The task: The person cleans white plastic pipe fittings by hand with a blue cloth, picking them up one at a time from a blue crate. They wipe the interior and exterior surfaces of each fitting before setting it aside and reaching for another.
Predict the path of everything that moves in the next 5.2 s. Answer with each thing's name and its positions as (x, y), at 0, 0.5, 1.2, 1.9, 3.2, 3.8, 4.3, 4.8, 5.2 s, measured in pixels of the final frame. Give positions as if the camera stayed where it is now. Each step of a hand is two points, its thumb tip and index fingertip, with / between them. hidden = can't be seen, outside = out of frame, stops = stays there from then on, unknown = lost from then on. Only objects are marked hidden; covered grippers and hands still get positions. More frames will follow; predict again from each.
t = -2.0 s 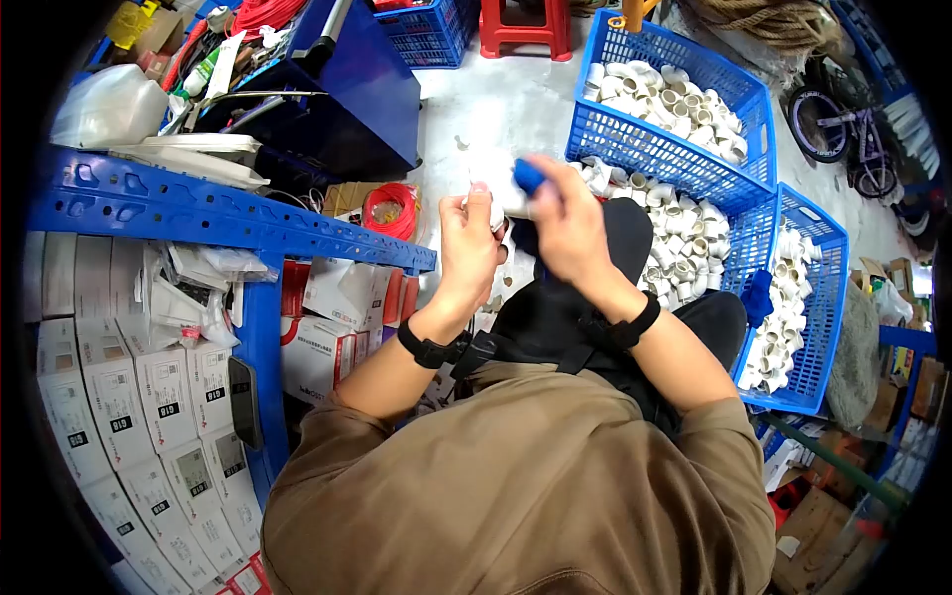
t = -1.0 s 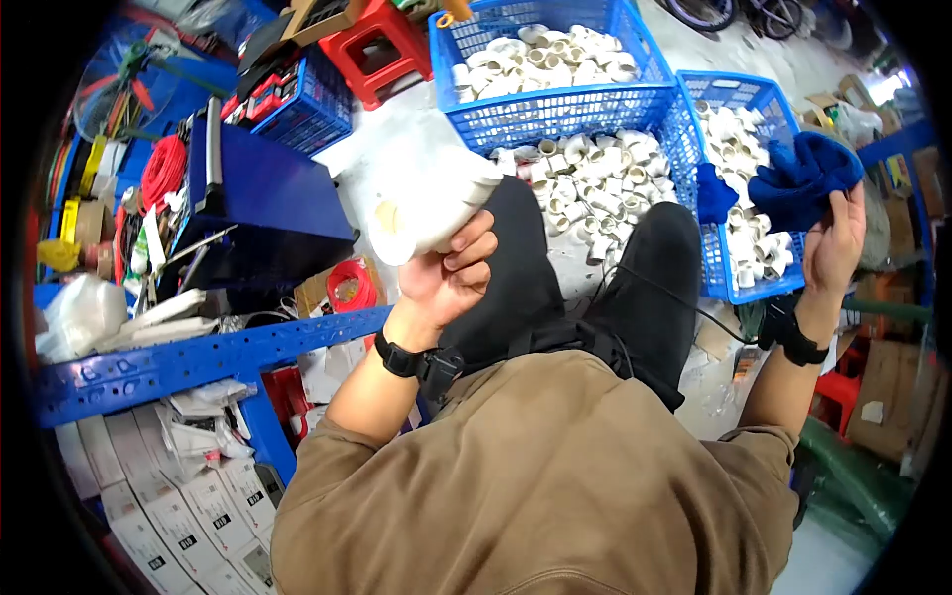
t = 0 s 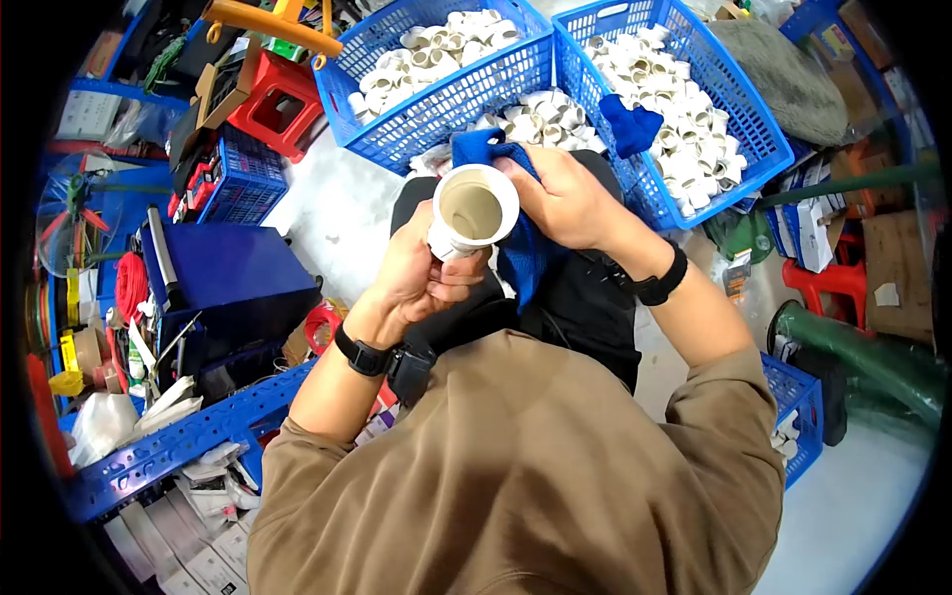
blue cloth: (509, 201) (604, 234) (679, 190) (726, 195) hidden (731, 195) stops
blue cloth: (629, 126) (629, 126) (629, 126) (629, 126) (659, 129) (561, 70) (557, 156) (551, 233) (583, 222)
white plastic pipe fitting: (472, 213) (546, 153) hidden hidden hidden hidden hidden hidden hidden
white plastic pipe fitting: hidden hidden hidden hidden hidden hidden (512, 125) (536, 172) (554, 169)
left hand: (441, 185)/(480, 231) (490, 136)/(510, 162) (557, 184)/(553, 181) (508, 94)/(509, 95) (525, 176)/(514, 158) (570, 92)/(569, 61) (519, 152)/(520, 89) (531, 214)/(520, 123) (484, 180)/(481, 127)
right hand: (496, 162)/(491, 165) (645, 141)/(573, 140) (704, 162)/(695, 159) (724, 198)/(753, 192) (692, 114)/(689, 115) (565, 110)/(557, 57) (542, 145)/(541, 102) (620, 135)/(565, 110) (633, 146)/(572, 125)

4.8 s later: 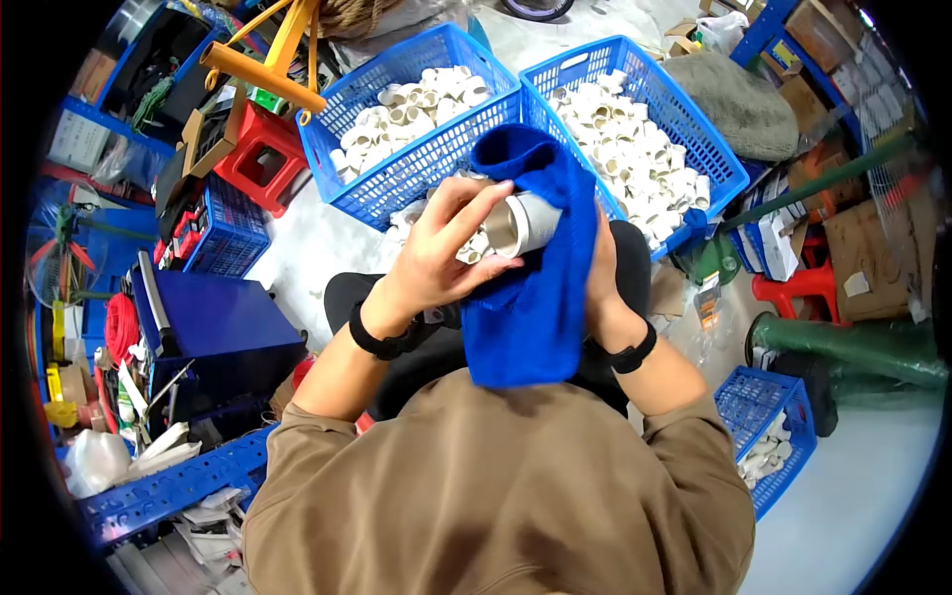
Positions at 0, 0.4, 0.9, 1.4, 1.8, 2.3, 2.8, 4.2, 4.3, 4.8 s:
blue cloth: (533, 275) (559, 263) (528, 220) (540, 262) (525, 202) (511, 251) (524, 226) (660, 139) (656, 140) (639, 132)
white plastic pipe fitting: (521, 225) (533, 220) (523, 231) (514, 241) (486, 207) (482, 220) (496, 239) hidden hidden hidden
left hand: (518, 259)/(508, 186) (478, 233)/(473, 188) (523, 231)/(490, 172) (506, 252)/(515, 196) (479, 199)/(500, 189) (472, 214)/(512, 216) (516, 234)/(507, 214) (533, 152)/(520, 150) (523, 162)/(510, 157) (519, 163)/(513, 165)
right hand: (586, 189)/(539, 170) (597, 196)/(546, 182) (559, 212)/(535, 194) (538, 202)/(516, 199) (527, 226)/(530, 190) (508, 221)/(511, 194) (516, 230)/(521, 184) (696, 133)/(687, 108) (692, 137)/(682, 112) (673, 125)/(658, 106)

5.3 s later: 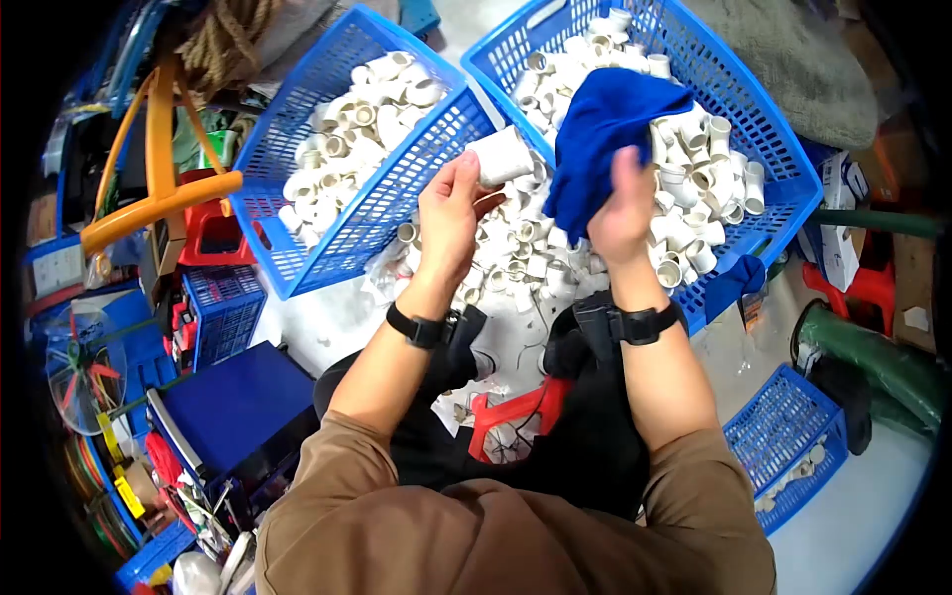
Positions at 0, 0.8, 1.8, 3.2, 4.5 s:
blue cloth: (602, 141) (581, 320) (599, 406) (535, 373) (550, 341)
white plastic pipe fitting: (500, 156) (532, 308) (515, 427) (490, 409) (487, 415)
left hand: (467, 150)/(488, 153) (540, 337)/(491, 272) (576, 440)/(472, 324) (537, 477)/(482, 383) (510, 455)/(480, 412)
right hand: (615, 143)/(597, 110) (608, 273)/(566, 260) (585, 447)/(613, 357) (512, 346)/(482, 329) (526, 342)/(547, 297)

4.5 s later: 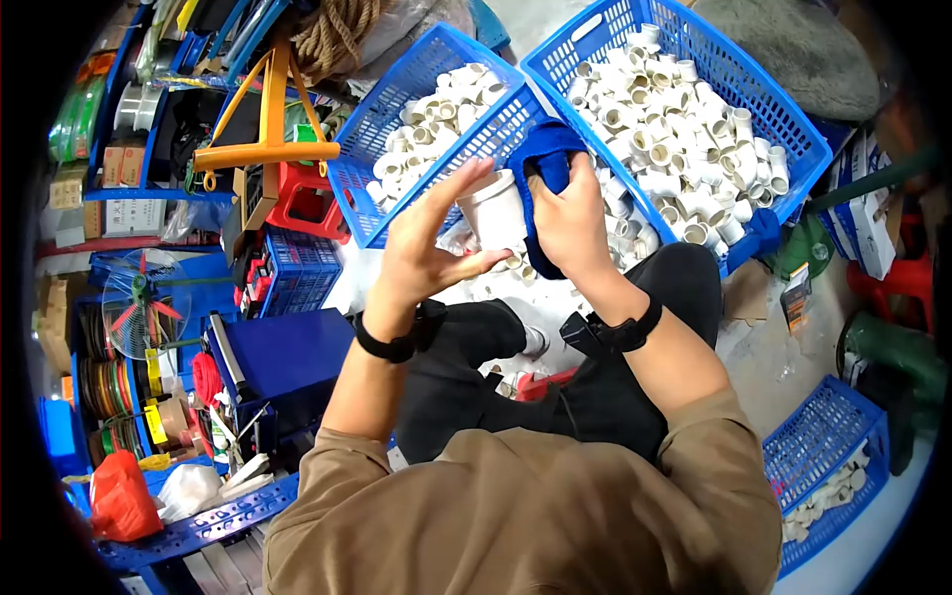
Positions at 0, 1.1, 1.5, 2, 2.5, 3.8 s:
blue cloth: (546, 178) (514, 210) (482, 245) (488, 252) (500, 220) (499, 268)
white plastic pipe fitting: (495, 211) (446, 236) (451, 243) (455, 243) (447, 249) (468, 236)
left hand: (509, 250)/(481, 159) (450, 277)/(430, 190) (505, 272)/(451, 188) (514, 298)/(442, 203) (438, 316)/(429, 199) (402, 191)/(452, 168)
right hand: (525, 168)/(544, 152) (500, 232)/(500, 189) (475, 258)/(500, 233) (479, 272)/(477, 246) (485, 221)/(491, 199) (487, 273)/(497, 259)

